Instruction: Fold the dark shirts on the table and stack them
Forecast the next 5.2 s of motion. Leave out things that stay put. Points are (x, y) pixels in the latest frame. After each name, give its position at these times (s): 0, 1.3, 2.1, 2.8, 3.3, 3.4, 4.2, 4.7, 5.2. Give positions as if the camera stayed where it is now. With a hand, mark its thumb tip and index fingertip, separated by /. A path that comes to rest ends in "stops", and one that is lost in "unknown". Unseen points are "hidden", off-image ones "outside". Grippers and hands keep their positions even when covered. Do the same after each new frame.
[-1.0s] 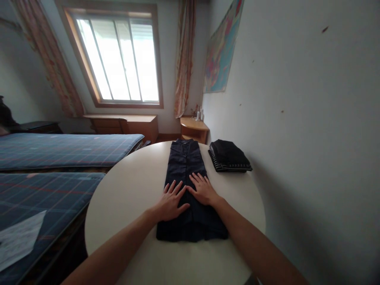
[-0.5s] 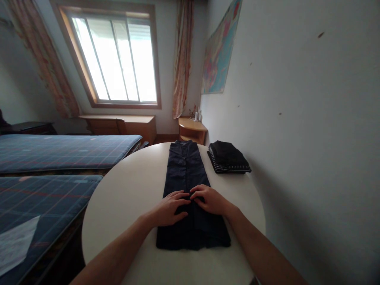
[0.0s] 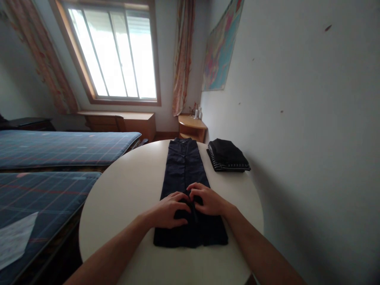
navy blue collared shirt: (186, 181) (186, 186) (186, 186) (187, 186) (187, 186) (187, 186) (187, 187) (186, 179) (185, 172)
left hand: (187, 224)/(191, 215) (179, 227)/(181, 227) (181, 222)/(182, 225) (172, 258)/(183, 238) (162, 235)/(165, 237) (162, 226)/(168, 227) (153, 224)/(176, 223) (155, 198)/(169, 191) (167, 168)/(169, 170)
right hand: (196, 205)/(191, 203) (206, 232)/(197, 224) (198, 225)/(190, 211) (197, 234)/(188, 226) (201, 251)/(188, 221) (200, 247)/(188, 223) (228, 237)/(202, 223) (213, 196)/(202, 193) (199, 163)/(197, 160)

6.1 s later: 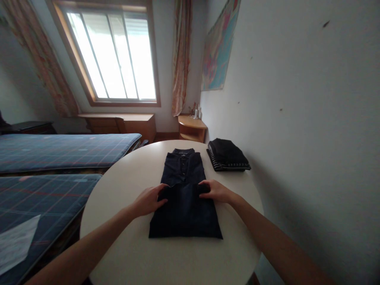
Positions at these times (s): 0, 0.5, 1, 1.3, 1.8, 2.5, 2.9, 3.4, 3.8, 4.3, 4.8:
navy blue collared shirt: (185, 194) (185, 195) (185, 192) (184, 184) (183, 199) (185, 220) (185, 201) (185, 204) (185, 206) (184, 204) (179, 189)
left hand: (165, 200)/(168, 187) (173, 195)/(176, 185) (172, 178)/(172, 178) (174, 166)/(175, 165) (171, 185)/(173, 181) (170, 195)/(171, 195) (171, 163)/(171, 163) (172, 160)/(171, 158) (170, 165)/(169, 163) (169, 162)/(169, 158) (197, 206)/(194, 186)
right hand: (200, 198)/(197, 187) (197, 196)/(194, 186) (202, 177)/(200, 178) (196, 163)/(195, 161) (196, 181)/(195, 177) (197, 194)/(195, 189) (196, 159)/(194, 159) (194, 159)/(192, 156) (193, 163)/(190, 161) (190, 160)/(188, 157) (184, 167)/(185, 163)

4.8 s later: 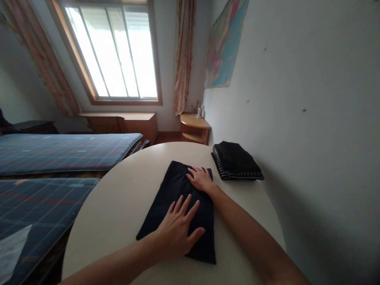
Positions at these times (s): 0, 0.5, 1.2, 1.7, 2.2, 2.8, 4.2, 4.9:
navy blue collared shirt: (181, 202) (180, 190) (180, 199) (183, 200) (183, 197) (180, 197) (172, 203) (172, 204)
left hand: (203, 228)/(199, 201) (180, 197)/(175, 190) (191, 207)/(185, 189) (190, 188)/(185, 177) (196, 206)/(192, 187) (206, 221)/(201, 194) (152, 183)/(154, 179) (157, 178)/(154, 177)
right hand: (187, 174)/(188, 169) (197, 184)/(205, 188) (190, 188)/(192, 178) (197, 183)/(201, 174) (206, 181)/(208, 172) (210, 181)/(209, 170) (163, 174)/(161, 169) (159, 189)/(157, 180)

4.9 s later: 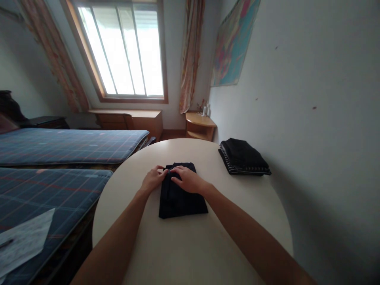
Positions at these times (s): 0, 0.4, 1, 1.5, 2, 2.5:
navy blue collared shirt: (182, 194) (181, 192) (181, 190) (181, 190) (186, 189) (192, 191)
left hand: (168, 171)/(164, 169) (169, 174)/(166, 166) (170, 177)/(165, 170) (167, 177)/(164, 169) (174, 174)/(170, 166) (189, 185)/(189, 174)
right hand: (172, 179)/(169, 172) (178, 190)/(176, 178) (197, 177)/(197, 175) (196, 178)/(197, 179) (200, 175)/(202, 173) (191, 182)/(191, 173)

